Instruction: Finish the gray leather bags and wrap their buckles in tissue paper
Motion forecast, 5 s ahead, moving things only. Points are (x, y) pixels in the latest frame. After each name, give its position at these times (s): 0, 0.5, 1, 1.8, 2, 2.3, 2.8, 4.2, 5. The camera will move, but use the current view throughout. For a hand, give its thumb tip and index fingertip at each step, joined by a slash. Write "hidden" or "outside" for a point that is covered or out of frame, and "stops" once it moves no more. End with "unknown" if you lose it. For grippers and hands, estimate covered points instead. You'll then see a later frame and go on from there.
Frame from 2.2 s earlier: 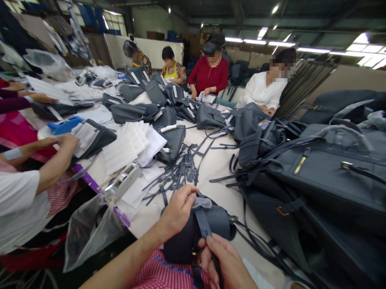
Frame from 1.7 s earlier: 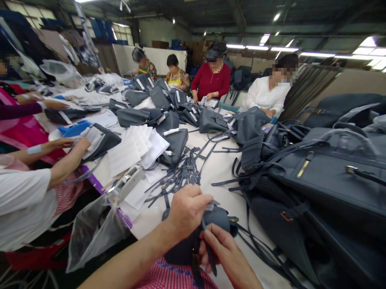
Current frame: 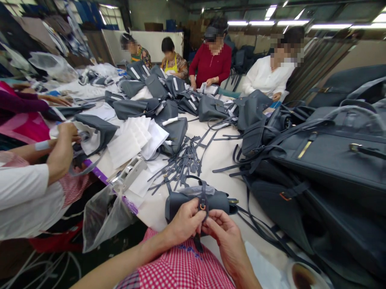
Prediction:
small gray leather bag with narrow strap: (198, 206) (198, 205) (201, 206) (206, 208) (208, 210) (209, 209) (201, 203) (202, 202) (195, 203)
white tissue paper sheet: hidden hidden hidden (263, 267) (263, 267) (263, 267) (260, 263) (254, 258) (231, 240)
left hand: (204, 212)/(206, 214) (202, 220)/(202, 216) (206, 218)/(202, 225) (208, 204)/(204, 212) (211, 206)/(208, 204) (221, 214)/(218, 209) (209, 207)/(207, 215) (219, 233)/(221, 228) (227, 226)/(221, 228)
right hand: (206, 217)/(209, 217) (208, 222)/(216, 223) (209, 220)/(216, 225) (205, 245)/(210, 253) (202, 252)/(205, 250) (209, 240)/(212, 239) (257, 268)/(264, 263) (258, 256)/(253, 253) (236, 239)/(234, 247)

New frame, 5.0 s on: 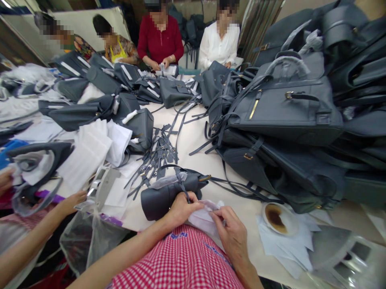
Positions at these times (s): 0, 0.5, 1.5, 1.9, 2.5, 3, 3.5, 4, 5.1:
small gray leather bag with narrow strap: (169, 197) (170, 197) (168, 195) (165, 196) (161, 202) (162, 201) (163, 200) stops
white tissue paper sheet: (206, 218) (208, 219) (208, 220) (199, 218) (178, 214) (178, 217) (169, 200) (172, 202) (176, 203)
left hand: (203, 206)/(198, 210) (203, 207)/(194, 210) (198, 199)/(189, 207) (185, 200)/(187, 203) (163, 198)/(162, 202) (158, 196)/(158, 193) (165, 195)/(159, 197) (164, 192)/(161, 200) (178, 180)/(177, 184)
right hand: (213, 214)/(214, 221) (214, 212)/(216, 199) (244, 199)/(244, 191) (201, 205)/(198, 205) (177, 199)/(176, 198) (178, 200)/(178, 196) (172, 189)/(176, 183) (168, 193)/(171, 187) (180, 208)/(181, 195)

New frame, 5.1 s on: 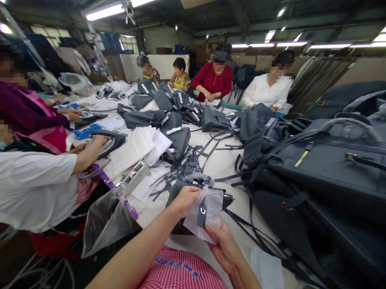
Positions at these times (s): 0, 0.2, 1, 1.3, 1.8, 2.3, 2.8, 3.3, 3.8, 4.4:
white tissue paper sheet: (204, 214) (212, 214) (215, 203) (216, 212) (215, 218) (217, 216) (211, 218) (206, 220) (199, 227) (200, 222)
left hand: (209, 195)/(206, 198) (211, 198)/(206, 199) (208, 194)/(204, 195) (209, 197)/(203, 199) (210, 204)/(208, 206) (212, 202)/(211, 204) (208, 190)/(211, 197) (209, 207)/(206, 209) (202, 203)/(198, 202) (203, 209)/(206, 211)
right hand: (207, 220)/(207, 210) (209, 230)/(211, 225) (223, 218)/(220, 224) (231, 223)/(236, 215) (210, 210)/(211, 207) (214, 223)/(216, 215) (218, 241)/(207, 219) (217, 208)/(213, 204) (204, 202)/(205, 209) (202, 202)/(205, 206)

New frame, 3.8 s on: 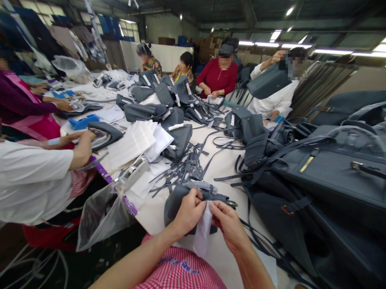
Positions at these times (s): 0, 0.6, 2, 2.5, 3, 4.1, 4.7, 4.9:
small gray leather bag with narrow strap: (193, 207) (193, 211) (202, 199) (203, 199) (205, 202) (188, 203) stops
white tissue paper sheet: (203, 228) (204, 224) (198, 207) (199, 204) (205, 208) (201, 205) (197, 210) (197, 210)
left hand: (206, 204)/(202, 202) (208, 210)/(210, 212) (205, 194)/(203, 192) (206, 192)/(206, 191) (210, 194)/(207, 195) (202, 199)/(205, 198) (203, 197)/(201, 198) (203, 199)/(198, 200)
right hand: (210, 203)/(210, 211) (207, 203)/(209, 207) outside outside outside (204, 195)/(210, 204) (204, 195)/(211, 194) (205, 196)/(209, 193)

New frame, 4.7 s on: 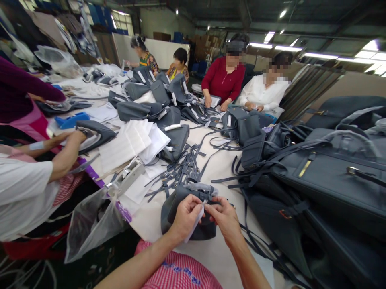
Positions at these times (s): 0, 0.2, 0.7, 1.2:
right hand: (204, 203)/(210, 200) (205, 204)/(208, 200) (199, 208)/(197, 198) (202, 208)/(205, 195)

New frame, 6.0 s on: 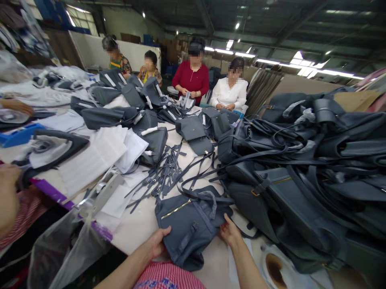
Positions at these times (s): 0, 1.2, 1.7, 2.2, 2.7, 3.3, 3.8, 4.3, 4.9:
gray leather bag with gold zipper and clasp: (192, 225) (205, 227) (199, 230) (207, 232) (197, 234) (189, 232) (197, 233) (195, 231) (207, 229)
left hand: (173, 228)/(178, 228) (185, 246)/(183, 207) (215, 245)/(219, 226) (201, 249)/(207, 235) (212, 244)/(215, 240) (206, 246)/(207, 259) (210, 244)/(216, 241) (205, 239)/(207, 240) (223, 198)/(226, 202)
right hand: (222, 207)/(225, 218) (193, 255)/(183, 264) (181, 267)/(179, 255) (234, 229)/(223, 232) (226, 234)/(207, 232) (216, 237)/(199, 238) (224, 237)/(207, 238) (221, 236)/(204, 238) (235, 192)/(236, 212)

